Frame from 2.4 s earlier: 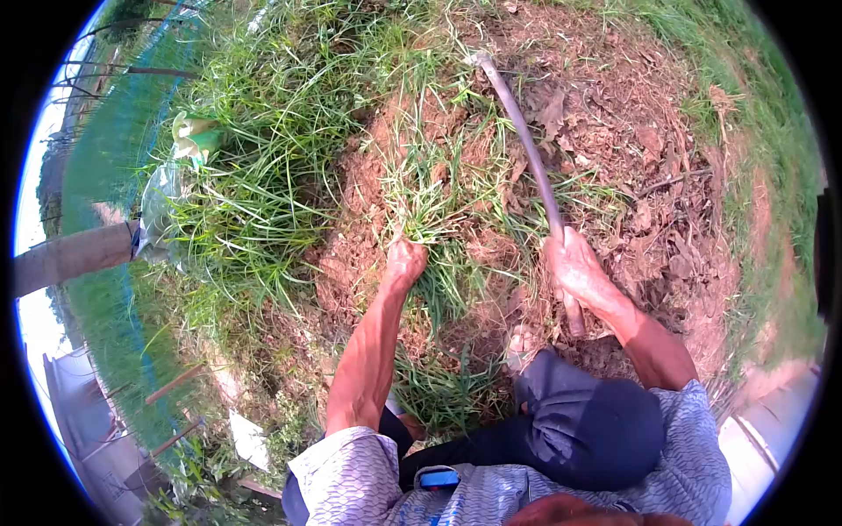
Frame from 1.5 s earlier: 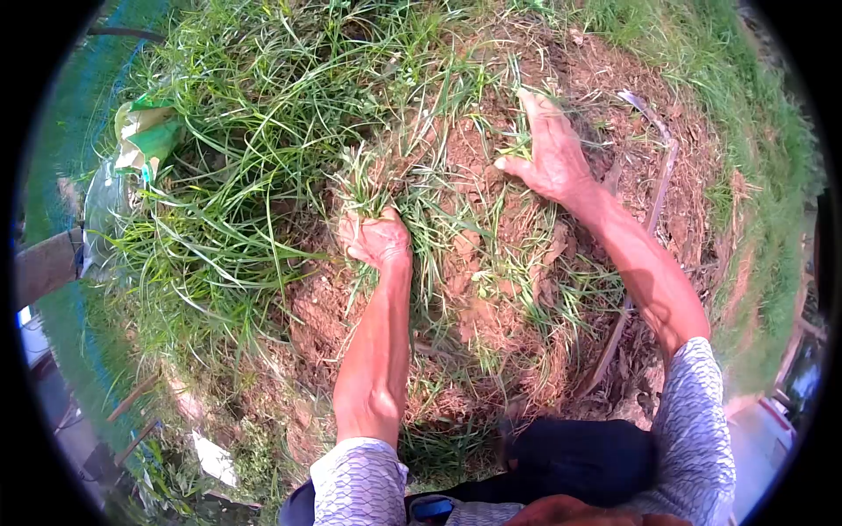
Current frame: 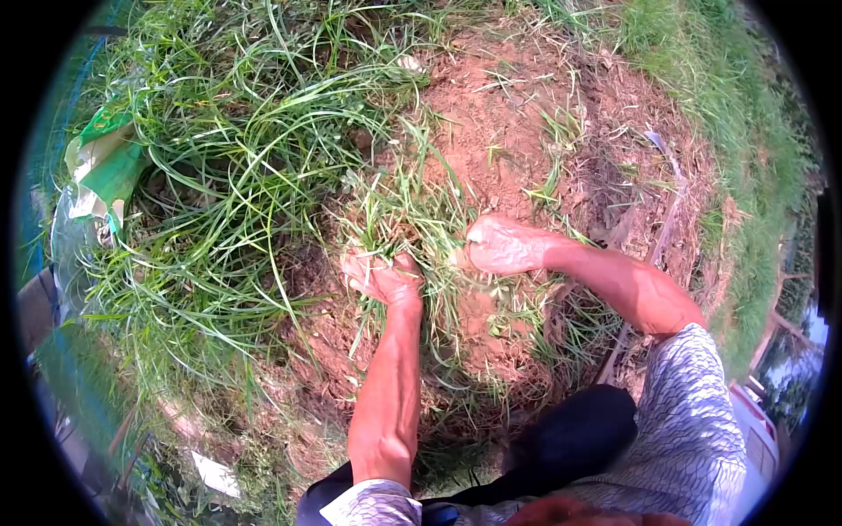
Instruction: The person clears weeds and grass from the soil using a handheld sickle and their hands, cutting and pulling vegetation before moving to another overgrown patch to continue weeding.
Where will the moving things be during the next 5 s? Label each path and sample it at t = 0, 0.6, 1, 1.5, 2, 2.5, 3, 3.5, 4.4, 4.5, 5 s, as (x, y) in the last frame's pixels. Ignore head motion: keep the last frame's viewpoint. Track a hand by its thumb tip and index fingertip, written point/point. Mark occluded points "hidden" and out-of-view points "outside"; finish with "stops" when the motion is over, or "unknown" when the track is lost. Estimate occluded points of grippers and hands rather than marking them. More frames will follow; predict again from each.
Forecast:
long-handled sickle: (670, 226) (670, 226) (670, 226) (670, 226) (670, 226) (642, 254) (673, 327) outside hidden outside outside
bundle of cut weeds: (382, 234) (367, 210) (362, 201) (539, 385) (493, 356) (591, 278) (552, 289) stops
handful of loose weeds: (445, 226) (538, 253) (604, 340) (598, 326) (591, 331) stops
left hand: (394, 246)/(363, 239) (389, 235)/(363, 232) (393, 239)/(367, 236) (545, 411)/(554, 397) (511, 418)/(511, 396) (594, 377)/(617, 339) (344, 413)/(336, 382) outside unknown
right hand: (463, 253)/(470, 249) (559, 277)/(572, 276) (603, 366)/(592, 357) (608, 360)/(613, 332) (624, 406)/(632, 382) (604, 385)/(600, 384) (660, 436)/(652, 435) outside unknown

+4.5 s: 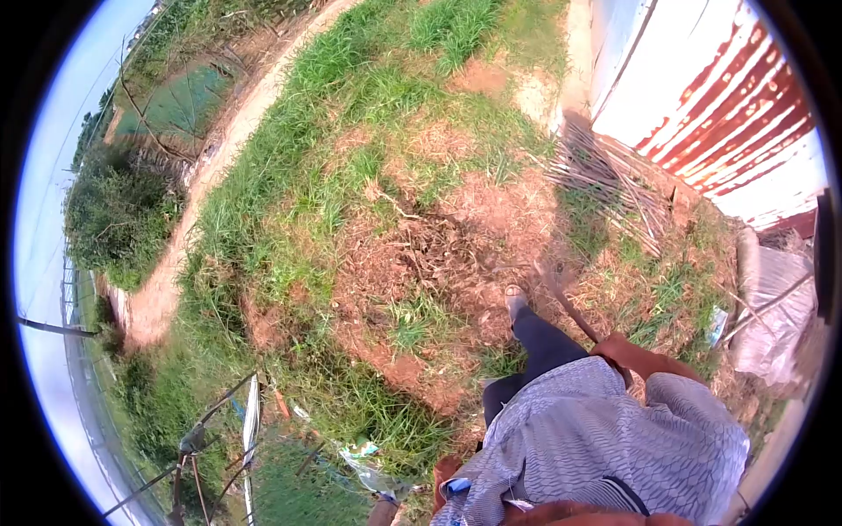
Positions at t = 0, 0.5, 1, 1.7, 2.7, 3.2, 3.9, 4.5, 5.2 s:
long-handled sickle: (570, 309) (612, 203) (608, 199) (578, 158) (552, 56) (527, 45) (508, 6) outside outside
left hand: (439, 464)/(437, 460) (467, 368)/(460, 362) (442, 309)/(438, 305) (399, 211)/(400, 213) (436, 92)/(437, 95) (435, 33)/(435, 43) outside/(441, 2) (381, 7)/(381, 8) outside
right hand: (595, 356)/(601, 354) (634, 272)/(638, 278) (610, 246)/(617, 254) (577, 187)/(583, 196) (552, 68)/(556, 73) (532, 52)/(537, 59) (519, 6)/(521, 5) outside outside

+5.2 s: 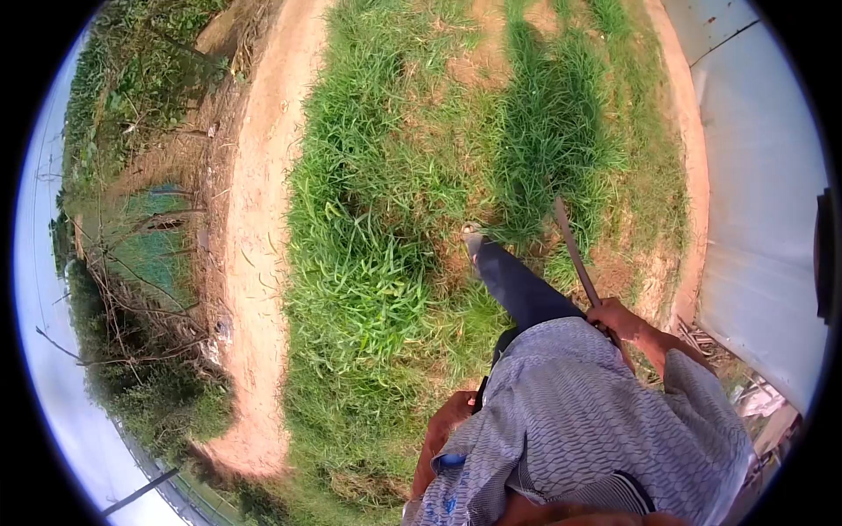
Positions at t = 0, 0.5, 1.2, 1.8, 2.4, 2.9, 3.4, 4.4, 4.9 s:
long-handled sickle: (576, 259) (550, 198) (544, 113) (552, 71) (456, 66) (395, 52) (379, 100) (411, 129) (411, 129)
tuft of broad-bladed grass: hidden hidden hidden hidden hidden hidden hidden (442, 180) (457, 206)
left hand: (480, 413)/(476, 416) (394, 313)/(389, 316) (366, 102)/(366, 106) outside outside outside (476, 36)/(475, 38) (474, 154)/(489, 163) (475, 154)/(490, 163)
right hand: (588, 316)/(592, 324) (557, 264)/(563, 266) (518, 140)/(521, 144) (520, 73)/(518, 79) (402, 20)/(403, 24) (360, 7)/(361, 8) (376, 59)/(367, 59) (414, 154)/(411, 166) (448, 197)/(447, 202)

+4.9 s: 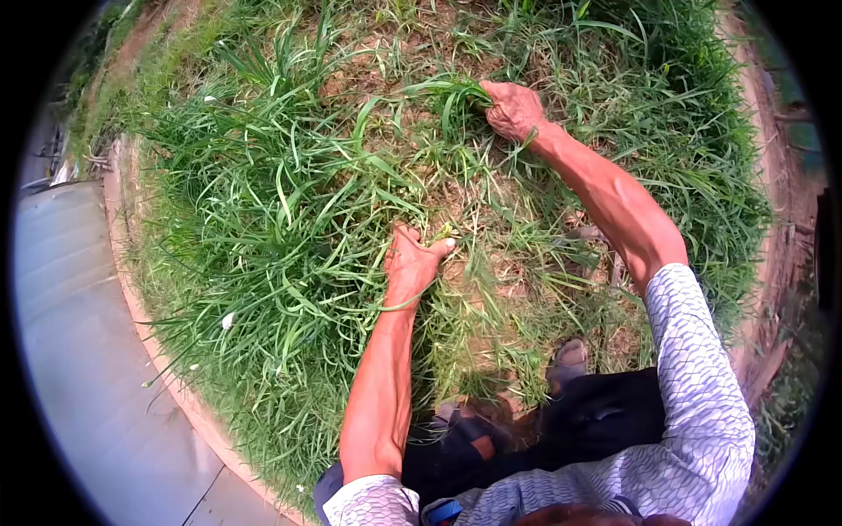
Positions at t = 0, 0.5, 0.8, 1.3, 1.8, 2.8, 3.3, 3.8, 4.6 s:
long-handled sickle: (618, 267) (618, 267) (618, 267) (618, 267) (618, 267) (618, 267) (618, 267) (599, 295) (580, 321)
tuft of broad-bladed grass: (454, 95) (566, 107) (475, 158) hidden hidden hidden hidden hidden hidden
small clump of weeds: (459, 113) (459, 113) (459, 113) (447, 136) (543, 235) (543, 216) (541, 199) (539, 238) hidden
left hand: (452, 246)/(409, 236) (452, 242)/(410, 231) (451, 241)/(405, 227) (452, 241)/(399, 227) (453, 241)/(405, 227) (454, 240)/(403, 222) (450, 243)/(398, 221) (454, 244)/(400, 220) (587, 187)/(587, 147)
right hand: (487, 106)/(482, 96) (546, 131)/(541, 135) (513, 161)/(497, 130) (455, 123)/(458, 112) (574, 232)/(578, 220) (579, 205)/(585, 199) (581, 181)/(571, 162) (584, 256)/(583, 246) (589, 387)/(597, 379)

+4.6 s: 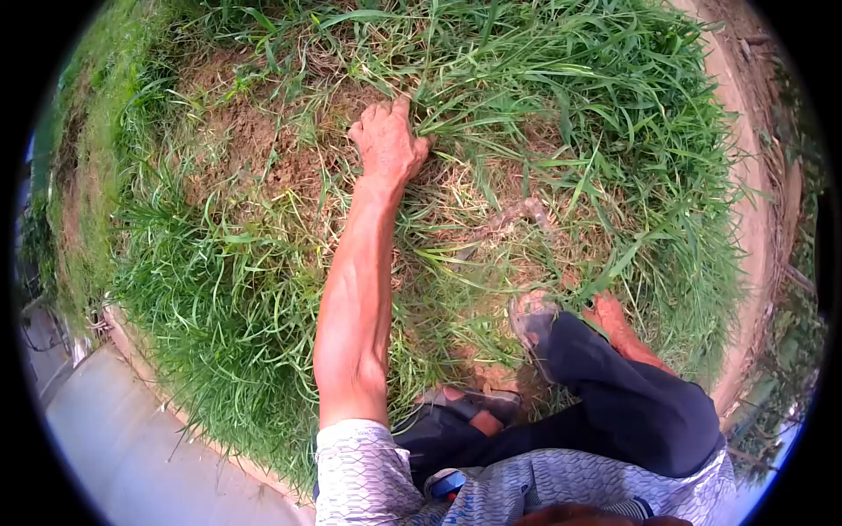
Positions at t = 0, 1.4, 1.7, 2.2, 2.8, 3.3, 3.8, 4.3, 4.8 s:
long-handled sickle: (555, 246) (506, 136) (537, 93) (552, 139) (625, 205) (580, 145) (528, 190) (515, 208) (563, 252)
bunch of long grass stalks: (467, 112) (446, 213) (440, 210) (457, 302) (496, 359) (487, 241) (439, 318) (420, 261) (420, 315)
left hand: (425, 134)/(400, 96) (404, 212)/(408, 194) (409, 217)/(409, 194) (436, 289)/(434, 278) (478, 336)/(479, 319) (441, 233)/(433, 205) (416, 326)/(403, 327) (379, 266)/(373, 223) (376, 303)/(372, 296)
right hand: (588, 314)/(597, 301) (554, 233)/(563, 236) (564, 226)/(568, 230) (585, 264)/(588, 256) (642, 306)/(648, 308) (599, 264)/(603, 262) (584, 300)/(589, 298) (576, 307)/(580, 300) (608, 332)/(608, 318)

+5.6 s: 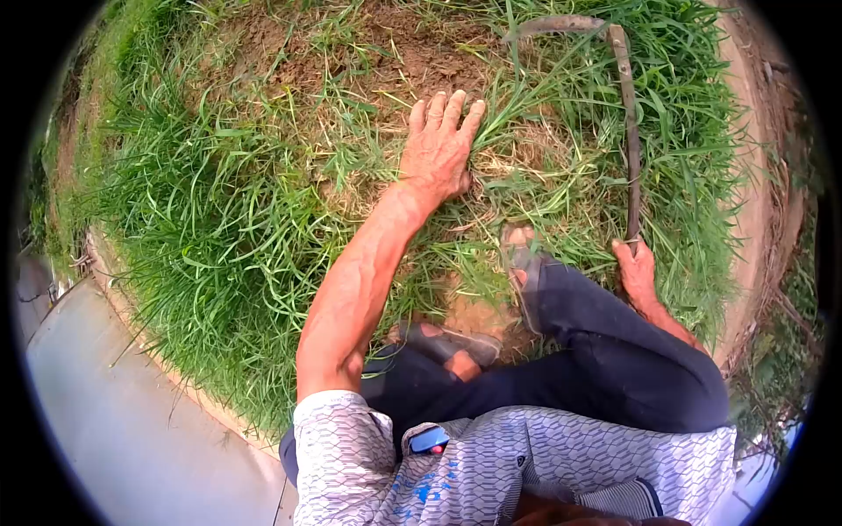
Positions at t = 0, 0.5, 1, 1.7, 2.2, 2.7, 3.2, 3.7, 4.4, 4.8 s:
long-handled sickle: (630, 118) (592, 187) (584, 207) (584, 181) (535, 175) (591, 175) (544, 164) (526, 168) (515, 89) (523, 119)
bunch of long grass stalks: (503, 118) (511, 203) (519, 230) (500, 226) (492, 238) (497, 248) (429, 251) (399, 204) (386, 136) (384, 158)
left hand: (460, 157)/(479, 103) (464, 247)/(468, 230) (454, 265)/(475, 235) (441, 273)/(446, 250) (439, 274)/(443, 256) (444, 286)/(446, 272) (397, 311)/(389, 285) (363, 276)/(363, 231) (358, 191)/(350, 192) (352, 219)/(350, 204)
right hand: (615, 242)/(621, 246) (611, 272)/(613, 275) (609, 279)/(611, 272) (621, 287)/(621, 279) (593, 266)/(587, 264) (623, 283)/(623, 278) (601, 272)/(601, 265) (582, 269)/(589, 265) (549, 205)/(558, 210) (570, 232)/(574, 227)

